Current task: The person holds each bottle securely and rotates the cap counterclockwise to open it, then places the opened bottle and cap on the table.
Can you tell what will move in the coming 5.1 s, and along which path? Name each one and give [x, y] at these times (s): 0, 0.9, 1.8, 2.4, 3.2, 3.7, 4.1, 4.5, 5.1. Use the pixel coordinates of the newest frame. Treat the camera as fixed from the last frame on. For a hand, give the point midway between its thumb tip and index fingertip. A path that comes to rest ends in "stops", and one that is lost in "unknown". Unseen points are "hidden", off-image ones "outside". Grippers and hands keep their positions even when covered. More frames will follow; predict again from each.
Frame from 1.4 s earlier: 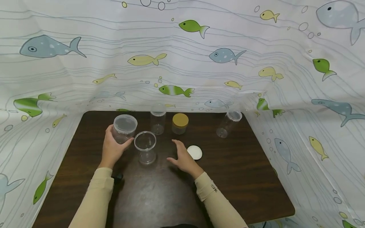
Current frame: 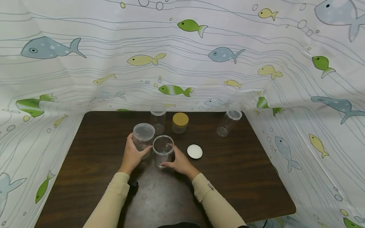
clear lidless jar: [163, 151] [187, 140] [192, 139] stops
wide clear plastic jar: [143, 141] [140, 141] [146, 143] [154, 147] [156, 150] [155, 160] [156, 157] [159, 151] [157, 158]
translucent round jar lid: [144, 131] [140, 131] [147, 133] [157, 140] [160, 142] [160, 144] [163, 141] stops
left hand: [138, 140] [135, 141] [141, 142] [149, 147] [152, 151] [152, 155] [151, 152] [153, 153] [154, 158]
right hand: [161, 154] [184, 144] [178, 138] [161, 140] [156, 142] [155, 145] [160, 141] [162, 139] [160, 141]

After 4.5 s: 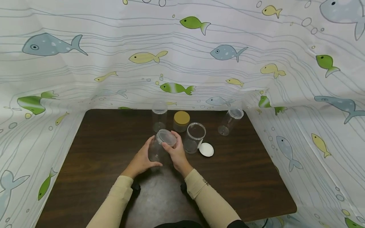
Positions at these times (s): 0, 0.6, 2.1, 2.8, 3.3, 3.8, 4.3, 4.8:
wide clear plastic jar: [160, 149] [158, 156] [160, 147] [160, 154] [157, 160] [160, 150] [160, 150] [159, 159]
left hand: [154, 151] [155, 156] [153, 152] [153, 156] [151, 160] [153, 154] [154, 153] [155, 158]

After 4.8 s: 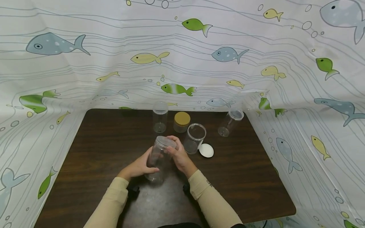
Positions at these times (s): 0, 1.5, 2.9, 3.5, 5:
wide clear plastic jar: [159, 160] [160, 147] [157, 156] [159, 149] [159, 149]
left hand: [156, 158] [154, 149] [149, 152] [153, 151] [153, 151]

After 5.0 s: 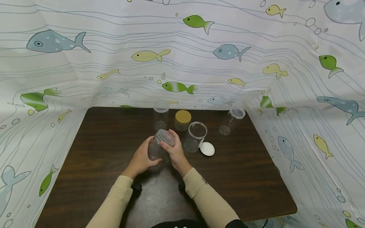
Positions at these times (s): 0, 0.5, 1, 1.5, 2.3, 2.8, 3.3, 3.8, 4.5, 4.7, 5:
wide clear plastic jar: [160, 147] [156, 154] [149, 146] [145, 146] [144, 143] [146, 142] [146, 139] [146, 139] stops
translucent round jar lid: [166, 137] [166, 136] [172, 138] [173, 144] stops
left hand: [154, 149] [153, 152] [146, 147] [141, 145] [141, 143] [142, 142] [142, 141] [142, 141] [141, 141] [133, 138] [120, 129]
right hand: [161, 136] [163, 136] [171, 137] [174, 143] [173, 147] [171, 151] stops

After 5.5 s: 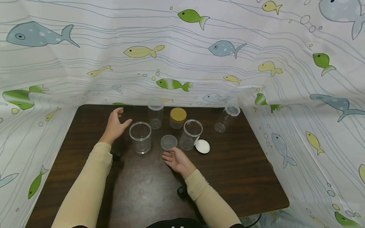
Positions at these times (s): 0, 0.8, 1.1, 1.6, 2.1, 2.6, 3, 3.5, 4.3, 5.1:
tall clear bottle with translucent cap: [156, 113] [156, 113] [156, 112] [153, 112] [141, 108] [119, 109] [112, 126] [125, 145] [143, 156] [156, 149]
left hand: [121, 113] [149, 102] [152, 106] [149, 105] [133, 97] [112, 99] [109, 114] [121, 130] [142, 136] [152, 147]
right hand: [166, 151] [168, 149] [168, 149] [169, 149] [169, 150] [170, 149] [169, 148] [154, 145] [142, 152] [159, 142]

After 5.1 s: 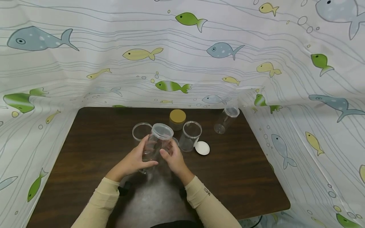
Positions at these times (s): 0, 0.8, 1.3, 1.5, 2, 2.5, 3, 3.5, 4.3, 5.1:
tall clear bottle with translucent cap: [155, 151] [161, 154] [160, 160] [160, 160] [160, 154] [158, 157] [159, 161] [157, 158] [160, 162] [157, 165]
left hand: [151, 149] [158, 154] [158, 158] [158, 158] [157, 155] [156, 157] [158, 161] [157, 156] [158, 159] [157, 165]
right hand: [158, 143] [167, 137] [167, 139] [168, 137] [168, 135] [165, 135] [167, 138] [173, 133] [168, 137] [166, 142]

